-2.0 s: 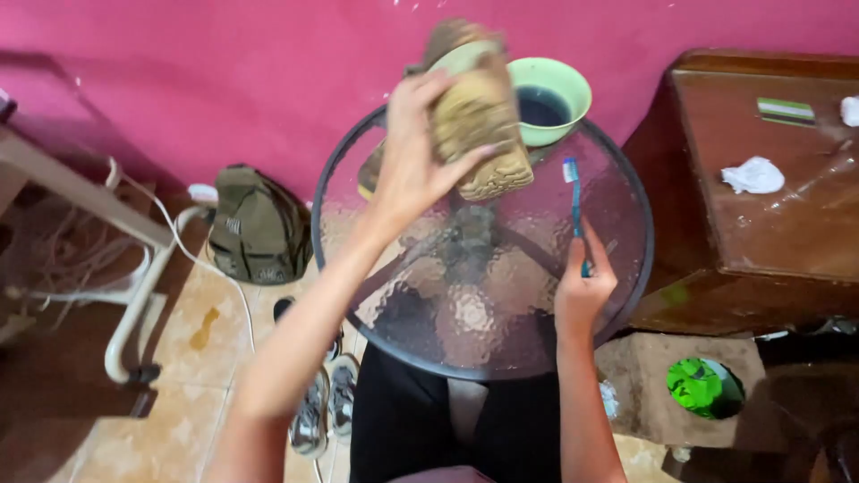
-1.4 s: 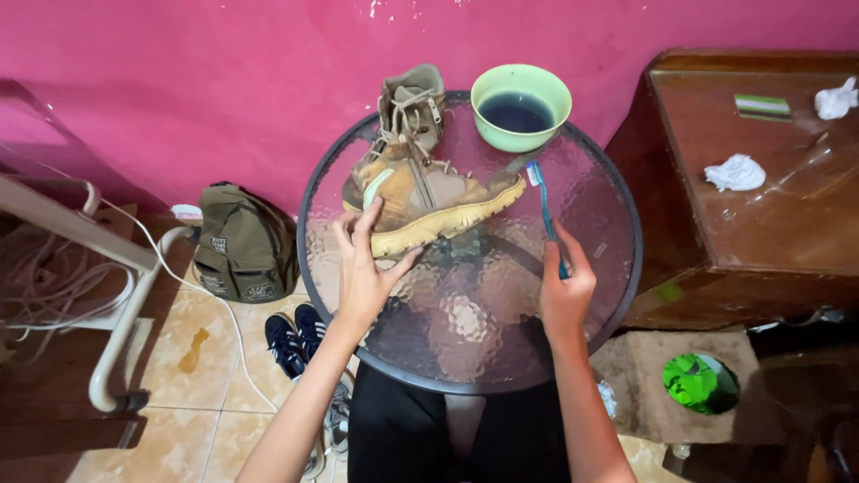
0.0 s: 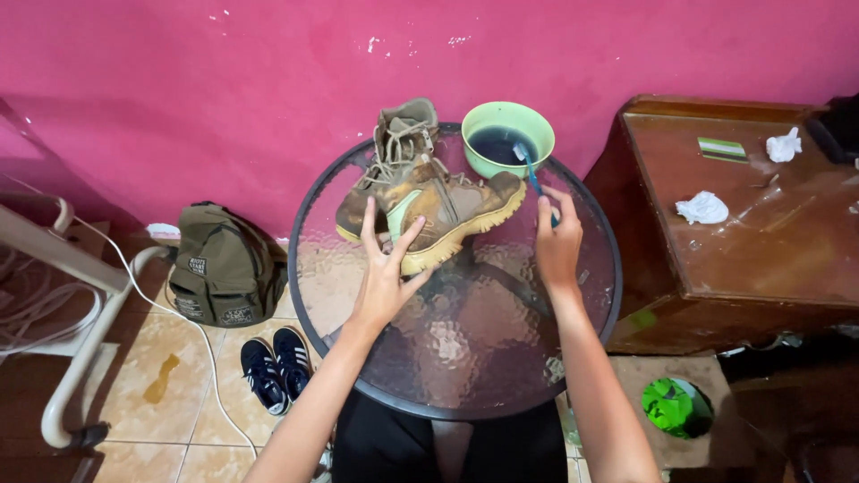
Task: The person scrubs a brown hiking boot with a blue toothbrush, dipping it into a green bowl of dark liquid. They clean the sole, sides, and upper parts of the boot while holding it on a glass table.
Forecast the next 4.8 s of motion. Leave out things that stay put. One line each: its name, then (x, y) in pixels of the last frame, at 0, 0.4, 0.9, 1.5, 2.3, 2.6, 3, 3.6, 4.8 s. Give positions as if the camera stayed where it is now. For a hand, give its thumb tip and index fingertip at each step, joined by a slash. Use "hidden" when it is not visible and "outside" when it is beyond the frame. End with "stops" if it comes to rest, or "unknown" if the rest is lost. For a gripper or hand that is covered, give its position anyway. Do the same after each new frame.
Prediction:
brown hiking boot with yellow sole: (447, 212) (437, 213) (435, 211) stops
blue toothbrush: (537, 184) (479, 278) (470, 281) (469, 298) (476, 285) (478, 287) (441, 300) (454, 291) (524, 251)
left hand: (434, 267)/(424, 219) (436, 264)/(406, 206) (432, 264)/(405, 205) (430, 266)/(404, 207) (431, 261)/(403, 209) (433, 261)/(403, 209) (433, 261)/(402, 211) (428, 264)/(400, 205) (419, 268)/(402, 222)
right hand: (542, 200)/(540, 188) (499, 302)/(494, 291) (491, 311)/(492, 303) (483, 328)/(477, 319) (497, 311)/(491, 299) (490, 314)/(487, 300) (467, 317)/(458, 310) (470, 319)/(464, 308) (532, 281)/(534, 271)

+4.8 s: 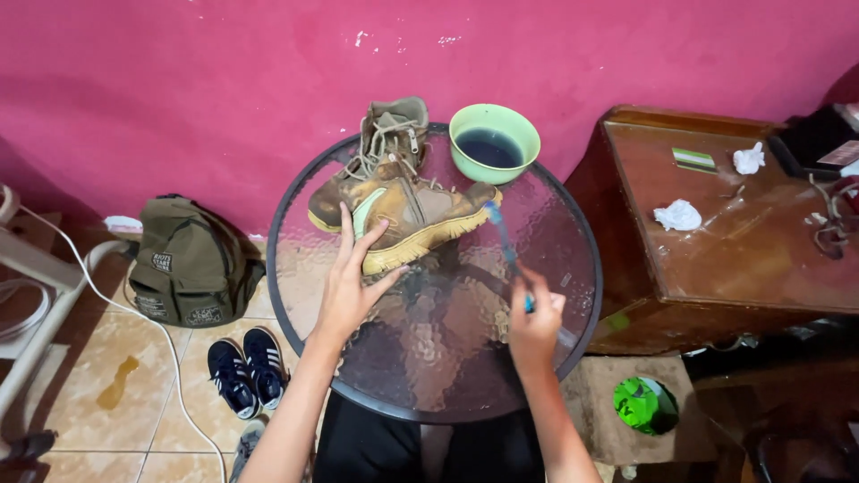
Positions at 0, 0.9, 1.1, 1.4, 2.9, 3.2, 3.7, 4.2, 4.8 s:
brown hiking boot with yellow sole: (419, 215) (427, 233) (422, 230) (421, 230) (411, 226) stops
blue toothbrush: (510, 255) (513, 263) (521, 264) (524, 260) (492, 269) (499, 268) (498, 271) (481, 295) (520, 266)
left hand: (406, 271)/(391, 224) (415, 283)/(386, 221) (403, 282)/(392, 228) (403, 279)/(396, 226) (394, 277)/(361, 213) (404, 281)/(356, 211) (376, 255)/(352, 210) stops
right hand: (517, 285)/(519, 275) (517, 294)/(522, 280) (524, 290)/(529, 279) (528, 284)/(531, 272) (503, 298)/(508, 291) (510, 295)/(513, 286) (503, 299)/(507, 291) (492, 323)/(496, 315) (525, 286)/(528, 278)

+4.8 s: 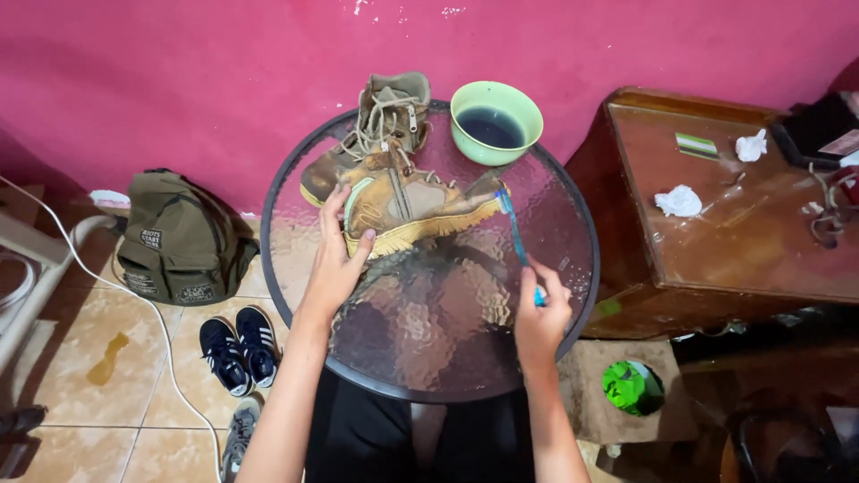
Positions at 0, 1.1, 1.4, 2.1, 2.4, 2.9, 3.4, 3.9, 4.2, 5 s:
blue toothbrush: (521, 247) (516, 220) (521, 221) (469, 261) (454, 266) (435, 269) (436, 280) (412, 285) (405, 290) (425, 283)
left hand: (374, 232)/(351, 188) (372, 232)/(355, 183) (373, 232)/(360, 183) (366, 227)/(358, 187) (360, 221)/(358, 183) (361, 223)/(357, 185) (362, 222)/(360, 185) (334, 224)/(357, 186) (329, 221)/(357, 186) (344, 221)/(358, 185)
right hand: (525, 267)/(529, 259) (520, 247)/(523, 236) (523, 244)/(528, 232) (474, 295)/(476, 278) (464, 299)/(466, 284) (443, 301)/(442, 283) (443, 306)/(445, 302) (430, 313)/(425, 296) (422, 314)/(416, 299) (442, 308)/(439, 299)

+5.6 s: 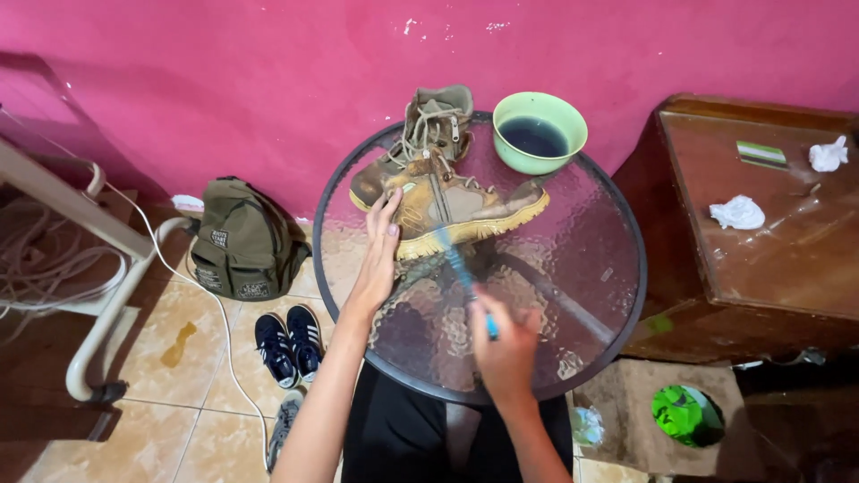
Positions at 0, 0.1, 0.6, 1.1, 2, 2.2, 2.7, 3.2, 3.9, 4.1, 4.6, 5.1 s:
blue toothbrush: (466, 279) (444, 286) (441, 287) (486, 278) (490, 277) (513, 271) (507, 271) (543, 258) (566, 233) (533, 263) (490, 273) (452, 287)
left hand: (393, 223)/(401, 191) (393, 223)/(402, 190) (389, 224)/(401, 190) (409, 230)/(402, 192) (413, 231)/(404, 192) (413, 231)/(403, 191) (410, 230)/(403, 188) (409, 229)/(403, 188) (410, 228)/(403, 186) (408, 227)/(402, 191) (408, 228)/(401, 191) (398, 222)/(402, 190)
right hand: (474, 309)/(476, 298) (456, 313)/(455, 294) (454, 316)/(448, 298) (495, 307)/(495, 296) (497, 307)/(495, 292) (516, 306)/(522, 295) (513, 302)/(523, 306) (546, 289)/(550, 279) (570, 257)/(569, 247) (537, 294)/(538, 281) (494, 308)/(496, 291) (462, 318)/(459, 304)

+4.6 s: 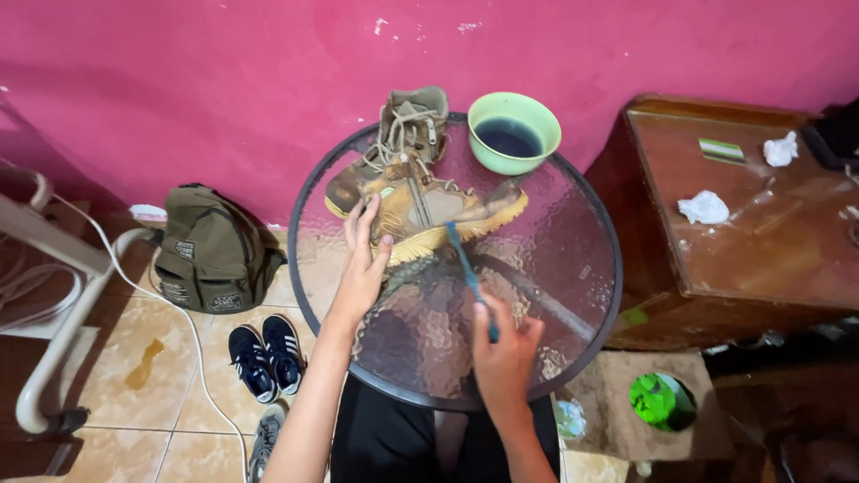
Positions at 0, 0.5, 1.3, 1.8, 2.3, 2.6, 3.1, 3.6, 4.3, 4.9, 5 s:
blue toothbrush: (471, 278) (434, 293) (415, 303) (430, 299) (414, 296) (424, 303) (407, 307) (401, 303) (415, 312) (446, 287) (422, 302)
left hand: (387, 236)/(378, 198) (377, 231)/(379, 197) (354, 234)/(379, 198) (351, 232)/(376, 198) (349, 233)/(377, 197) (342, 230)/(375, 198) (331, 229)/(377, 200) (333, 230)/(376, 200) (338, 229)/(375, 199) (344, 230)/(375, 199) (345, 230)/(375, 200)
right hand: (477, 313)/(478, 296) (445, 324)/(442, 311) (426, 329)/(424, 314) (444, 323)/(439, 311) (427, 326)/(424, 307) (438, 329)/(434, 314) (420, 331)/(417, 316) (415, 325)/(412, 311) (428, 339)/(427, 324) (460, 314)/(454, 297) (434, 331)/(432, 316)

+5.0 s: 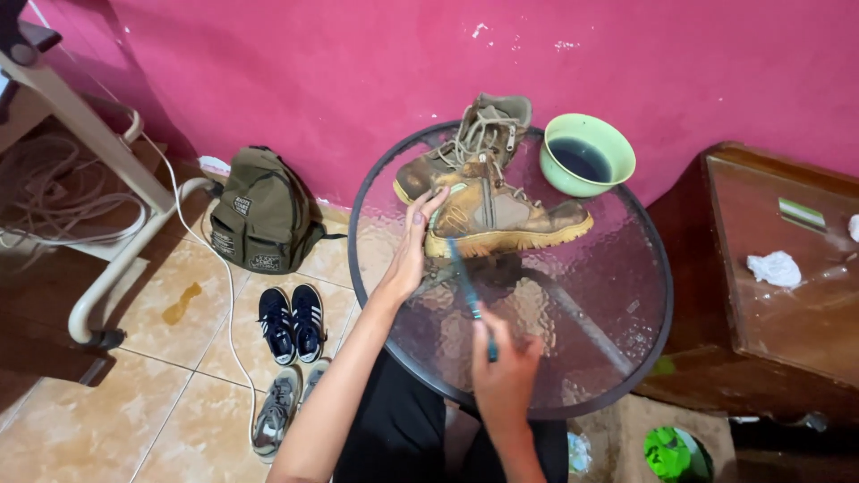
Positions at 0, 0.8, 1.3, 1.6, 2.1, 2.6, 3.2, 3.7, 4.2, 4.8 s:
blue toothbrush: (471, 297) (503, 293) (507, 290) (518, 298) (528, 294) (584, 276) (607, 266) (590, 263) (586, 264) (579, 269)
left hand: (417, 212)/(446, 190) (435, 216)/(449, 189) (458, 230)/(451, 187) stops
right hand: (478, 326)/(479, 311) (509, 324)/(508, 307) (508, 317)/(510, 307) (523, 324)/(523, 318) (532, 321)/(534, 312) (582, 306)/(588, 293) (613, 292)/(614, 278) (591, 293)/(593, 276) (591, 297)/(594, 280) (581, 296)/(586, 281)

